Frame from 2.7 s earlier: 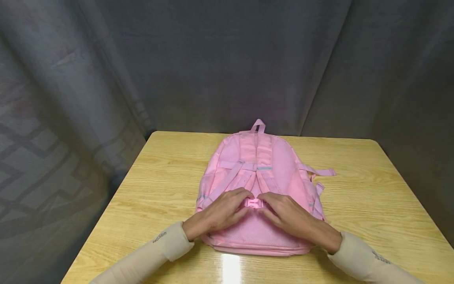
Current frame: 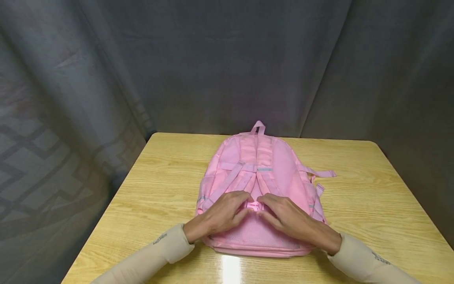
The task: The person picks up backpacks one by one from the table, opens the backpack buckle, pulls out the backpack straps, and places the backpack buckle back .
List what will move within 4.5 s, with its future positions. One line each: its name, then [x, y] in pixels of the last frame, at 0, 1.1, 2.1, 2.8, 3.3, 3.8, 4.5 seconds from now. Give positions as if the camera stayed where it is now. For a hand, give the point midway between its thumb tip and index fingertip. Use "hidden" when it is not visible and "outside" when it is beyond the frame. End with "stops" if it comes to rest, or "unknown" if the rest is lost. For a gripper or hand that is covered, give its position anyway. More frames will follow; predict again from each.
left hand: [257, 210] [255, 208] [258, 206] [263, 218] [264, 219] [256, 196] [260, 202]
right hand: [261, 208] [264, 206] [269, 203] [269, 203] [269, 203] [269, 203] [265, 207]

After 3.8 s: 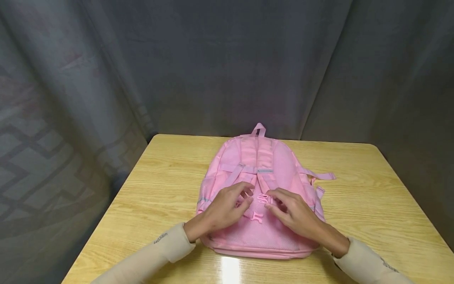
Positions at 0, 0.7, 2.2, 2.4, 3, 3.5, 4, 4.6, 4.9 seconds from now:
left hand: [257, 196] [261, 203] [261, 208] [262, 208] [263, 211] stops
right hand: [269, 204] [265, 207] [272, 213] [275, 214] [273, 215] [272, 217] [271, 217] [273, 216] [275, 218]

